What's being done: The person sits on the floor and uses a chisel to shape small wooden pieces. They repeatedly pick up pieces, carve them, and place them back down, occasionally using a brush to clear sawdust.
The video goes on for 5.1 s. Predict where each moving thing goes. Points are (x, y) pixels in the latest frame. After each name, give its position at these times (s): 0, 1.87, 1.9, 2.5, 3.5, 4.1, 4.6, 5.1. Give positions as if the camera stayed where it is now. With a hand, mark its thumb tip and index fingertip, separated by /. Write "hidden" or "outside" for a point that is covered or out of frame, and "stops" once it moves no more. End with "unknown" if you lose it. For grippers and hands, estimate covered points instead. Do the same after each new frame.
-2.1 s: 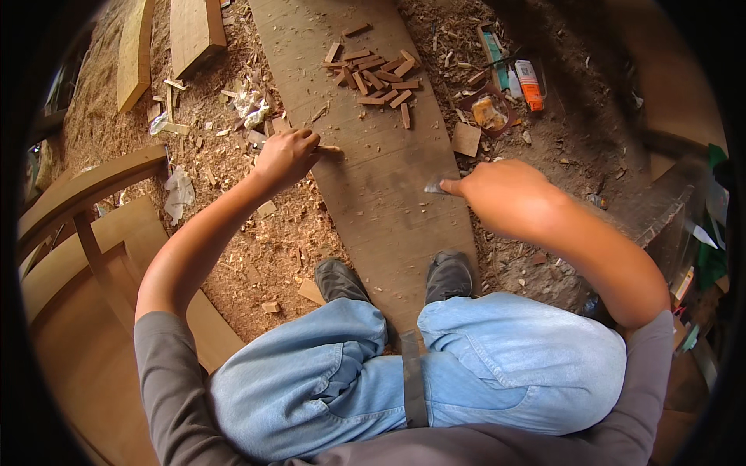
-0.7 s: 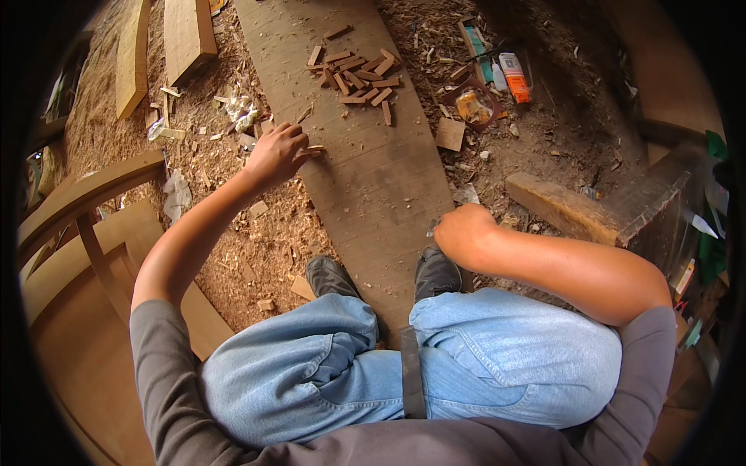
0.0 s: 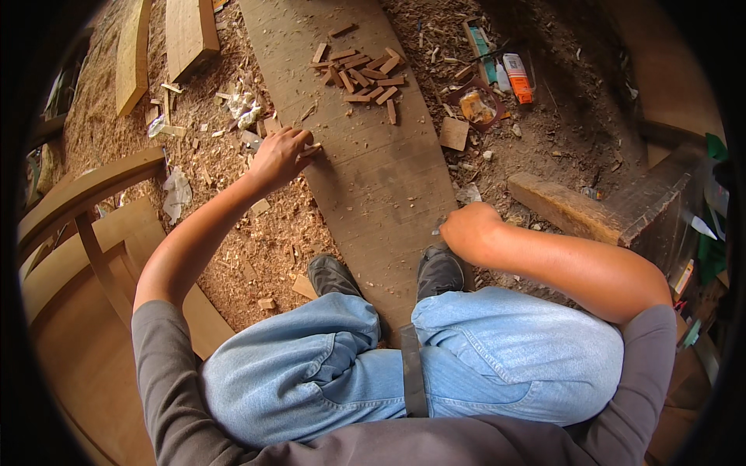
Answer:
metal chisel with frayed wooden handle: (439, 228) (440, 230) (440, 230) (438, 229) (436, 231) (437, 230) (426, 211) (445, 217)
small flat wooden piece: (311, 149) (307, 151) (307, 151) (306, 113) hidden (306, 117) stops
small flat wooden piece: (392, 111) (392, 111) (392, 111) (392, 111) (392, 111) (392, 111) (392, 111) (355, 145)
left hand: (310, 158)/(305, 146) (302, 155)/(301, 149) (302, 155)/(302, 149) (305, 118)/(299, 111) (346, 121)/(356, 104) (385, 123)/(389, 118) (339, 178)/(325, 162) (347, 153)/(342, 150)
right hand: (468, 244)/(463, 239) (470, 243)/(464, 238) (470, 243)/(464, 238) (467, 244)/(463, 240) (466, 245)/(460, 242) (466, 243)/(462, 241) (460, 236)/(442, 210) (456, 234)/(436, 206)

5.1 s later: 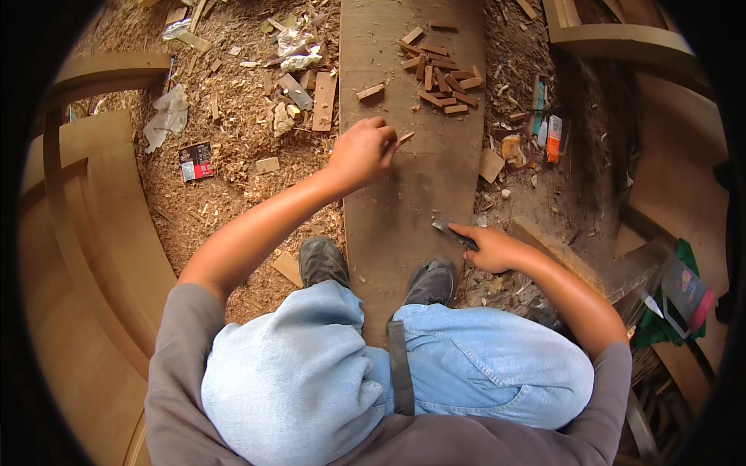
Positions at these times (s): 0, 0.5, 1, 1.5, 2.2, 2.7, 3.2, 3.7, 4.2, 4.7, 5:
metal chisel with frayed wooden handle: (459, 236) (447, 214) (383, 193) (370, 194) (371, 193) (367, 193) (358, 194) (360, 182) (351, 193) (370, 193) (364, 191)
small flat wooden piece: (403, 140) (355, 159) (359, 154) (354, 161) (353, 162) (351, 161) (349, 156) (350, 157) (345, 145) (356, 155) (353, 156)
left hand: (393, 145)/(386, 139) (351, 164)/(354, 166) (355, 156)/(356, 170) (349, 161)/(353, 179) (350, 163)/(356, 177) (346, 162)/(354, 174) (341, 157)/(347, 168) (342, 159)/(350, 169) (337, 149)/(346, 158) (350, 158)/(352, 169) (347, 159)/(350, 171)
right hand: (467, 255)/(452, 223) (448, 235)/(435, 198) (374, 193)/(373, 163) (364, 195)/(364, 169) (362, 191)/(364, 168) (358, 193)/(363, 168) (351, 193)/(358, 167) (353, 182)/(363, 155) (346, 191)/(354, 164) (361, 189)/(369, 162) (356, 185)/(363, 160)

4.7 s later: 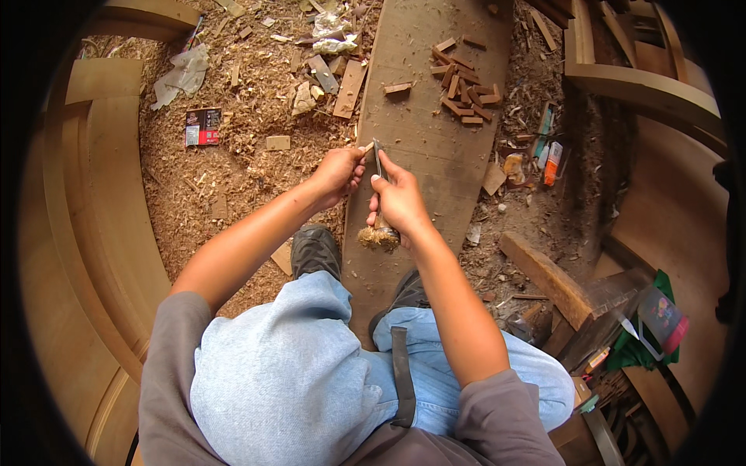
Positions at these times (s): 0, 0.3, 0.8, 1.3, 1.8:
metal chisel with frayed wooden handle: (379, 186) (374, 184) (372, 188) (371, 173) (370, 189)

